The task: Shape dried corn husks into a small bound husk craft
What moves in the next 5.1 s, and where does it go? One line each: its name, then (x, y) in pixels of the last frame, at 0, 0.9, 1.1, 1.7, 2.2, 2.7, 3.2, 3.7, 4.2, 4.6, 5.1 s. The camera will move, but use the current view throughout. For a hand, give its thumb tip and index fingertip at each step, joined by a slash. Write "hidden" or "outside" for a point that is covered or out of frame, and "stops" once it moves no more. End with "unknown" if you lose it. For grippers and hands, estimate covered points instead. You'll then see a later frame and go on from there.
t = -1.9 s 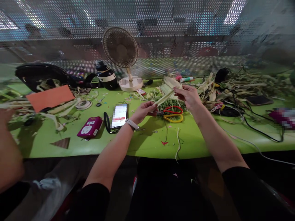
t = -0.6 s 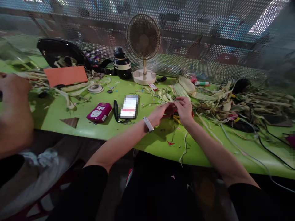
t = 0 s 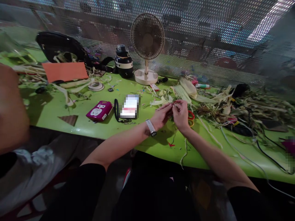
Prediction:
pale green corn husk piece: (173, 104) (173, 102) (173, 104) (183, 95) (176, 103) (176, 102) (176, 104) (173, 100) (165, 92) (157, 86) (153, 79)
left hand: (173, 105)/(172, 104) (175, 106)/(173, 105) (178, 112)/(177, 111) (175, 113)/(175, 111) (172, 110)/(171, 109) (173, 108)/(175, 108) (176, 109)/(175, 109) (170, 99)/(170, 101) (160, 87)/(162, 84) (149, 78)/(153, 71) (148, 77)/(151, 72)
right hand: (172, 104)/(176, 102) (181, 94)/(177, 108) (176, 96)/(173, 106) (178, 98)/(177, 100) (171, 103)/(171, 105) (173, 101)/(173, 104) (173, 101)/(173, 104) (174, 101)/(173, 102) (177, 105)/(175, 106) (158, 107)/(156, 106) (163, 94)/(167, 94)

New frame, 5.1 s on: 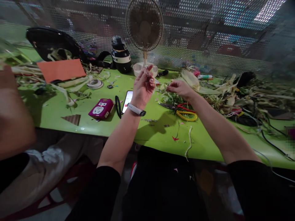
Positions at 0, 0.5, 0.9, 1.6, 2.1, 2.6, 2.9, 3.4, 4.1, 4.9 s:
pale green corn husk piece: (153, 72) (170, 88) (173, 96) (173, 98) (175, 102) (177, 104) (177, 105) (177, 102) (176, 101) (172, 105)
left hand: (149, 70)/(151, 64) (165, 85)/(167, 85) (173, 99)/(173, 101) (173, 101)/(173, 103) (176, 106)/(174, 107) (178, 106)/(175, 108) (174, 103)/(176, 107) (176, 103)/(178, 103) (172, 100)/(171, 98) (175, 100)/(173, 101)
right hand: (164, 88)/(168, 88) (176, 91)/(179, 89) (174, 99)/(176, 96) (180, 105)/(182, 106) (179, 108)/(180, 108) (176, 99)/(180, 102) (176, 94)/(180, 98) (173, 95)/(178, 100) (182, 89)/(183, 93) (177, 97)/(175, 97)

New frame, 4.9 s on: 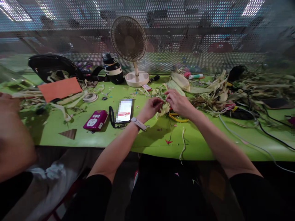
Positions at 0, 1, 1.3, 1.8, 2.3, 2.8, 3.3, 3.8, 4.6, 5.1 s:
pale green corn husk piece: (164, 109) (168, 110) (167, 112) (167, 115) (168, 98) (165, 97) (165, 99) (169, 100) (169, 100) (165, 98)
left hand: (166, 104)/(163, 104) (170, 107)/(167, 108) (167, 108)/(167, 109) (167, 110)/(168, 109) (163, 103)/(163, 102) (165, 100)/(163, 101) (163, 103)/(165, 104) (167, 107)/(169, 105) (165, 106)/(166, 104) (164, 102)/(163, 101)
right hand: (167, 100)/(165, 101) (167, 98)/(167, 97) (167, 98)/(167, 99) (166, 100)/(166, 102) (168, 92)/(168, 96) (165, 101)/(169, 105) (166, 100)/(168, 103) (168, 96)/(168, 97) (172, 91)/(171, 91) (164, 105)/(165, 108)

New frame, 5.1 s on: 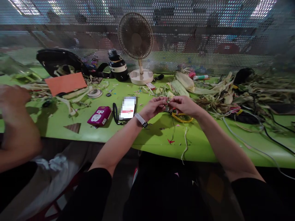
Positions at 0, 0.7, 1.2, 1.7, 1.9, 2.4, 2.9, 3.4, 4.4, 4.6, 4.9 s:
pale green corn husk piece: (169, 97) (170, 102) (168, 104) (171, 102) (171, 102) (172, 102) (172, 99) (167, 103) (166, 103) stops
left hand: (168, 102)/(167, 100) (171, 106)/(169, 106) (171, 104)/(167, 106) (173, 108)/(174, 110) (174, 109)/(175, 110) (174, 110)/(175, 109) (169, 102)/(169, 102) (168, 99)/(166, 98) stops
right hand: (168, 104)/(169, 107) (170, 100)/(169, 103) (170, 102)/(168, 104) (169, 99)/(170, 101) (168, 99)/(170, 101) (168, 98)/(170, 102) (175, 95)/(173, 95) (169, 103)/(168, 100) (169, 104)/(171, 106) (167, 105)/(170, 107) (162, 108)/(170, 109)

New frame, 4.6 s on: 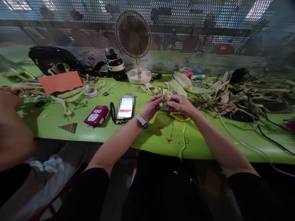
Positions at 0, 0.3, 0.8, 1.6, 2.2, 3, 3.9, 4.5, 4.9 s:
pale green corn husk piece: (165, 102) (163, 103) (170, 99) (171, 103) (173, 104) (164, 103) (162, 101) (168, 104) (169, 106)
left hand: (165, 98)/(163, 97) (165, 98)/(163, 96) (172, 102)/(170, 97) (176, 112)/(173, 110) (174, 106)/(169, 106) (169, 99)/(165, 100) (166, 96)/(162, 98) (169, 103)/(166, 103) (170, 106)/(168, 107)
right hand: (165, 104)/(168, 106) (160, 107)/(168, 108) (169, 95)/(175, 101) (170, 99)/(176, 105) (171, 91)/(176, 101) (168, 96)/(170, 98) (170, 104)/(172, 104) (171, 99)/(173, 101) (170, 102)/(172, 103)

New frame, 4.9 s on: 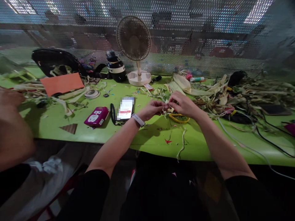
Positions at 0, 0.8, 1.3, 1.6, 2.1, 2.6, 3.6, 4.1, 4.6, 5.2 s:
left hand: (169, 108)/(167, 109) (171, 109)/(168, 112) (171, 109)/(169, 110) (169, 108)/(168, 108) (168, 109)/(166, 108) (167, 110)/(168, 107) (166, 108)/(165, 105) (166, 107)/(165, 104) (163, 103)/(165, 97) (164, 103)/(166, 97)
right hand: (169, 103)/(171, 105) (171, 106)/(167, 106) (170, 106)/(170, 107) (172, 105)/(171, 106) (171, 110)/(170, 110) (174, 112)/(174, 112) (170, 112)/(168, 111) (171, 111)/(169, 110) (168, 105)/(167, 106) (170, 102)/(169, 102)

